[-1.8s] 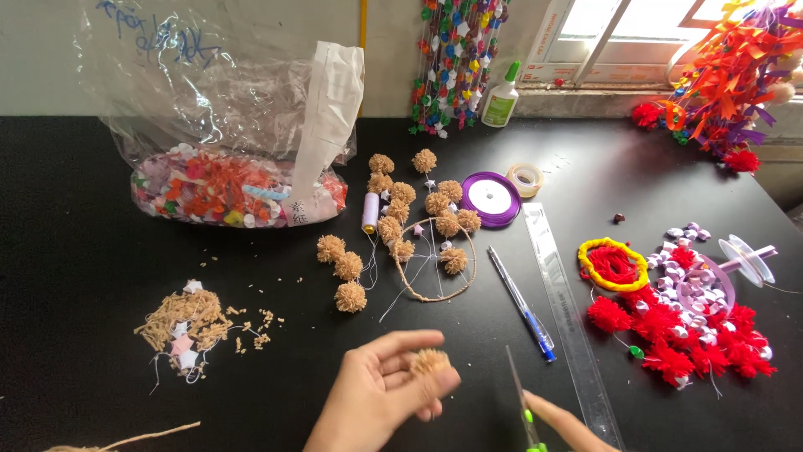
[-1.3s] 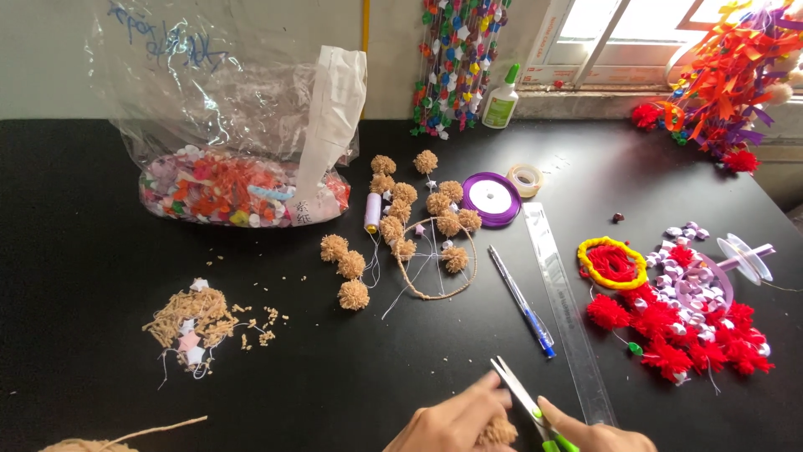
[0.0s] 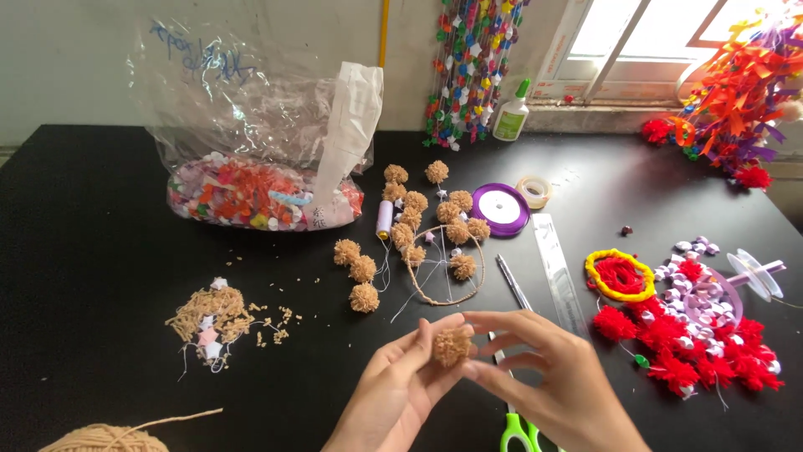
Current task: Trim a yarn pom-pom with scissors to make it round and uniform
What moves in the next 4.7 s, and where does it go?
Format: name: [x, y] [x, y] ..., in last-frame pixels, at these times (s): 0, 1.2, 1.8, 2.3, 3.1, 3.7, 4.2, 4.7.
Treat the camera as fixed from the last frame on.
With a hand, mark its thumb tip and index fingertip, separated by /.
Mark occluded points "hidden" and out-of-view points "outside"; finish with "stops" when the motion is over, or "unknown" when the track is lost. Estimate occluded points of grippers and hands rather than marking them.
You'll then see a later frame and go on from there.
tan yarn pom-pom: [452, 347] [470, 349] [462, 336] [463, 337] [465, 335] [468, 330] [462, 339] [466, 352]
left hand: [431, 324]/[462, 317] [464, 351]/[464, 337] [470, 356]/[450, 308] [457, 345]/[448, 338] [459, 343]/[451, 323] [470, 363]/[455, 321] [464, 350]/[458, 333] [460, 353]/[457, 340]
right hand: [468, 374]/[464, 323] [492, 334]/[471, 330] [475, 354]/[473, 335] [484, 338]/[476, 330] [485, 343]/[478, 334] [480, 348]/[479, 329] [464, 360]/[463, 332] [476, 342]/[472, 334]

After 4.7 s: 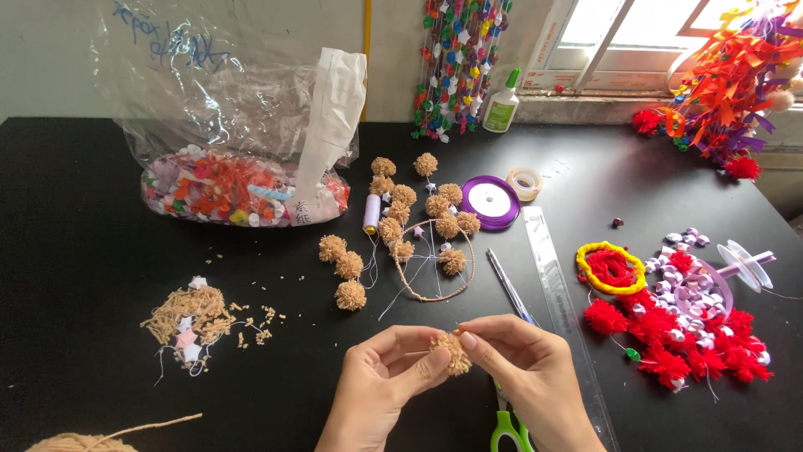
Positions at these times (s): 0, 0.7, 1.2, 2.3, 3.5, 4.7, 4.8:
left hand: [446, 355]/[444, 341] [459, 361]/[448, 328] [426, 331]/[430, 330] [443, 345]/[438, 326] [455, 358]/[443, 331] [437, 341]/[444, 331] [431, 337]/[444, 331]

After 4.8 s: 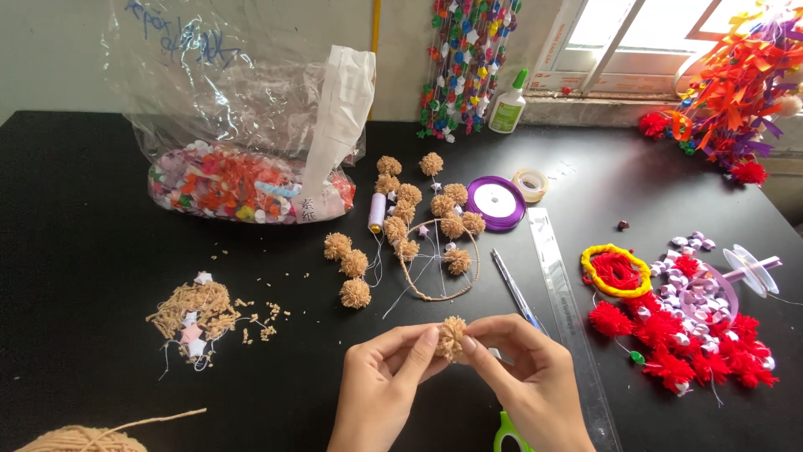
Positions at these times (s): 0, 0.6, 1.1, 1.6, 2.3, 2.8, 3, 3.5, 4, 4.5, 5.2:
left hand: [437, 336]/[450, 330] [465, 361]/[456, 339] [463, 360]/[455, 352] [463, 355]/[466, 352] [452, 350]/[449, 349] [447, 350]/[446, 348] [450, 352]/[445, 350] [451, 352]/[448, 351] [445, 349]/[446, 345] [453, 355]/[451, 353] [440, 342]/[445, 342]
right hand: [463, 348]/[464, 338] [470, 353]/[473, 351] [472, 356]/[475, 354] [473, 354]/[474, 351] [466, 355]/[470, 353] [468, 353]/[471, 345] [462, 355]/[462, 348] [465, 354]/[472, 356] [473, 345]/[473, 343] [471, 356]/[473, 352] [475, 349]/[477, 344]

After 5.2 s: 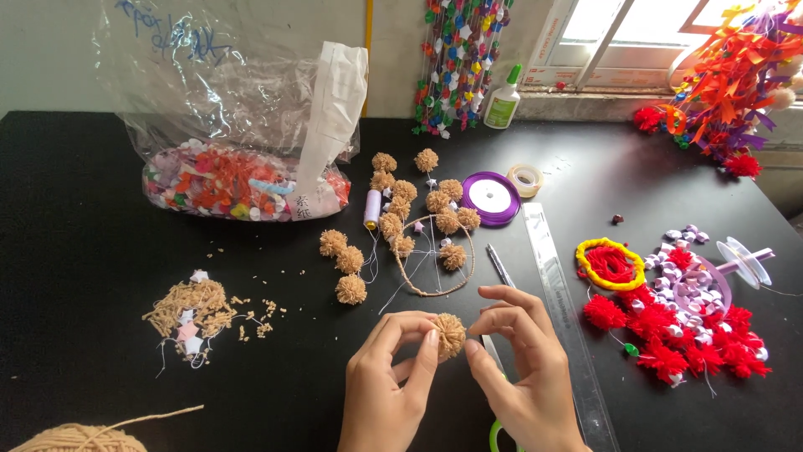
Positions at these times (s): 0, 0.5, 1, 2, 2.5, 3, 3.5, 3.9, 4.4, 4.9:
left hand: [434, 336]/[439, 336] [435, 337]/[439, 338] [448, 348]/[453, 345] [449, 347]/[453, 339] [447, 352]/[447, 345] [440, 344]/[442, 340] [446, 349]/[444, 344] [444, 349]/[443, 347] [439, 348]/[439, 346] [433, 343]/[434, 342]
right hand: [469, 342]/[471, 338] [456, 345]/[464, 342] [460, 344]/[462, 339] [455, 350]/[459, 346] [457, 348]/[461, 346] [458, 344]/[463, 341] [455, 350]/[459, 345] [453, 347]/[451, 342] [456, 344]/[458, 347] [457, 341]/[459, 343]

